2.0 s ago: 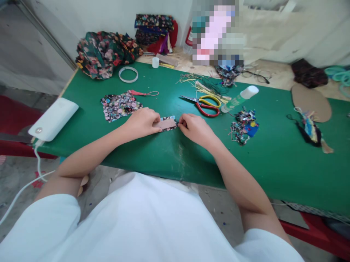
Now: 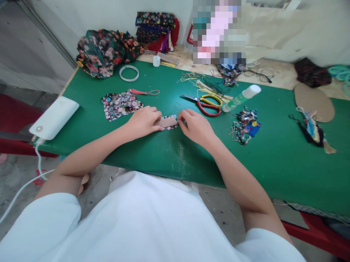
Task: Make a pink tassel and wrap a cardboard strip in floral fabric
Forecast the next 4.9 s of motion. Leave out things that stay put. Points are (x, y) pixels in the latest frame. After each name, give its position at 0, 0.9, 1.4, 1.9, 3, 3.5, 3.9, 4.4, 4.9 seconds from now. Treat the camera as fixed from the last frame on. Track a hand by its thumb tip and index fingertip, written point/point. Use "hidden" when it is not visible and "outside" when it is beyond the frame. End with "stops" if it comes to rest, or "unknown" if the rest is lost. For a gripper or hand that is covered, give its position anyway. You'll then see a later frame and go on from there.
brown cardboard strip: (164, 122) (153, 126) (156, 126) (158, 123) (167, 119) (171, 116) (172, 115) (169, 114) (172, 109)
black floral fabric piece: (165, 124) (160, 122) (156, 126) (157, 122) (166, 118) (171, 116) (172, 115) (169, 116) (172, 110)
left hand: (160, 127)/(157, 122) (152, 111)/(150, 113) (147, 119)/(147, 121) (147, 118)/(147, 121) (154, 108)/(152, 111) (160, 113)/(160, 106) (159, 112)/(160, 108) (165, 117)/(164, 115) (161, 108)/(155, 104)
right hand: (180, 121)/(178, 121) (160, 143)/(154, 128) (160, 129)/(155, 122) (158, 127)/(156, 114) (168, 120)/(167, 113) (172, 117)/(172, 110) (176, 116)/(173, 110) (175, 116)/(172, 110) (179, 112)/(183, 112)

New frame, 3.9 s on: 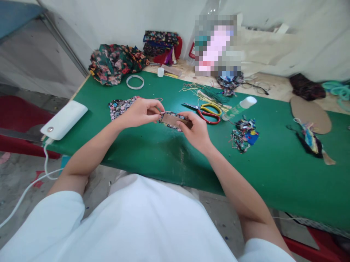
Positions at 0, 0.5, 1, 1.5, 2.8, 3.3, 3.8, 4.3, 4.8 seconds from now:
brown cardboard strip: (174, 121) (171, 120) (175, 116) (175, 115) (177, 111) hidden hidden hidden hidden
black floral fabric piece: (174, 121) (172, 122) (174, 116) (175, 116) (177, 111) (173, 112) (172, 115) stops
left hand: (162, 118)/(163, 115) (168, 123)/(167, 121) (164, 114)/(159, 111) (163, 113)/(155, 109) (160, 102)/(155, 102) (173, 112)/(172, 120) (175, 121)/(166, 126) (178, 126)/(161, 138) (176, 131)/(156, 137)
right hand: (178, 122)/(175, 117) (177, 122)/(175, 117) (181, 118)/(185, 119) (185, 114)/(185, 116) (190, 109)/(192, 114) (177, 124)/(176, 127) (174, 124)/(181, 123) (174, 125)/(179, 134) (174, 126)/(179, 134)

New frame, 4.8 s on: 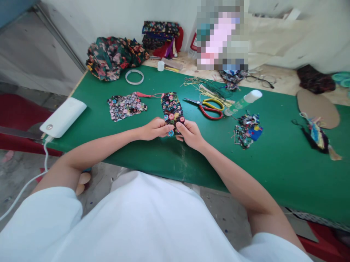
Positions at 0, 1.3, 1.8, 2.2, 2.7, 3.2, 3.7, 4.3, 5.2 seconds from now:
black floral fabric piece: (173, 111) (174, 123) (174, 123) (175, 129) (174, 132) (173, 135) (174, 138) (172, 135) (165, 128)
left hand: (177, 127)/(157, 134) (179, 124)/(163, 134) (178, 125)/(164, 135) (179, 122)/(165, 133) (177, 125)/(163, 135) (176, 121)/(165, 129) (177, 119)/(168, 128) (177, 118)/(169, 126) (174, 123)/(177, 120)
right hand: (175, 123)/(180, 131) (174, 120)/(175, 131) (174, 121)/(171, 131) (175, 119)/(173, 129) (175, 121)/(172, 131) (172, 121)/(169, 126) (172, 122)/(172, 129) (175, 115)/(180, 126) (176, 119)/(173, 119)

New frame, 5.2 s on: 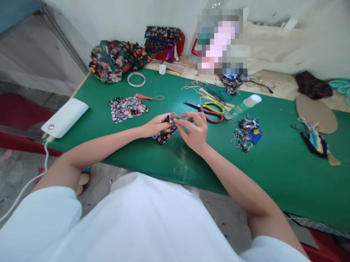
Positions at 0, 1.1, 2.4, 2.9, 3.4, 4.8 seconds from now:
brown cardboard strip: (174, 116) (171, 107) hidden (174, 112) (169, 116) (171, 110)
black floral fabric piece: (166, 130) (166, 120) (168, 124) (169, 123) (165, 120) (166, 118)
green glue bottle with white top: (243, 107) hidden (184, 124) (201, 119) (185, 122) (186, 121)
left hand: (175, 125)/(177, 122) (174, 113)/(175, 109) (170, 123)/(181, 110) (173, 119)/(177, 111) (170, 120)/(179, 106) (169, 118)/(175, 108)

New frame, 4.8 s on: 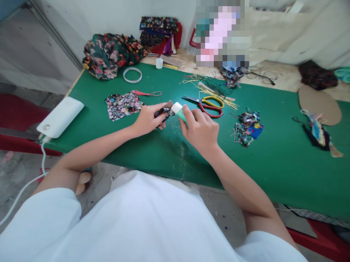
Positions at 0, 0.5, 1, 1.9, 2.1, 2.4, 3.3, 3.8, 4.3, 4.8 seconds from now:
black floral fabric piece: (164, 114) (163, 114) (164, 114) (162, 117) (162, 117) (163, 117) (162, 116) (161, 117) (164, 118) (165, 123)
green glue bottle with white top: (184, 116) (184, 115) (185, 114) (178, 119) (178, 119) (176, 119) (178, 118) (198, 102) (194, 103) (193, 104)
left hand: (167, 114)/(173, 104) (167, 114)/(174, 106) (165, 116)/(175, 107) (162, 119)/(173, 114) (162, 119)/(171, 115) (162, 118)/(170, 114) (163, 118)/(170, 117) (163, 117)/(166, 108) (166, 113)/(171, 108) (172, 109)/(174, 116)
right hand: (182, 118)/(183, 106) (183, 117)/(182, 106) (184, 115)/(183, 104) (181, 119)/(171, 112) (180, 120)/(171, 111) (178, 120)/(173, 110) (177, 120)/(175, 111) (193, 104)/(196, 100) (186, 107)/(193, 103) (169, 124)/(178, 115)

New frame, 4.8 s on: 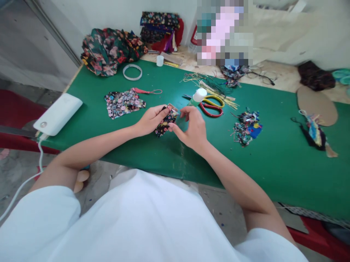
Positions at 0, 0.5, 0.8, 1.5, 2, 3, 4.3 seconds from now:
black floral fabric piece: (166, 122) (170, 124) (169, 124) (167, 125) (164, 131) (163, 140) (162, 143)
left hand: (173, 108)/(175, 115) (178, 123)/(176, 125) (177, 123)/(173, 127) (178, 120)/(172, 127) (174, 123)/(170, 129) (177, 125)/(165, 131) (178, 124)/(166, 132)
right hand: (170, 123)/(178, 114) (174, 120)/(183, 124) (171, 119)/(187, 126) (174, 121)/(185, 126) (172, 125)/(179, 131) (172, 128)/(181, 138) (173, 128)/(183, 138)

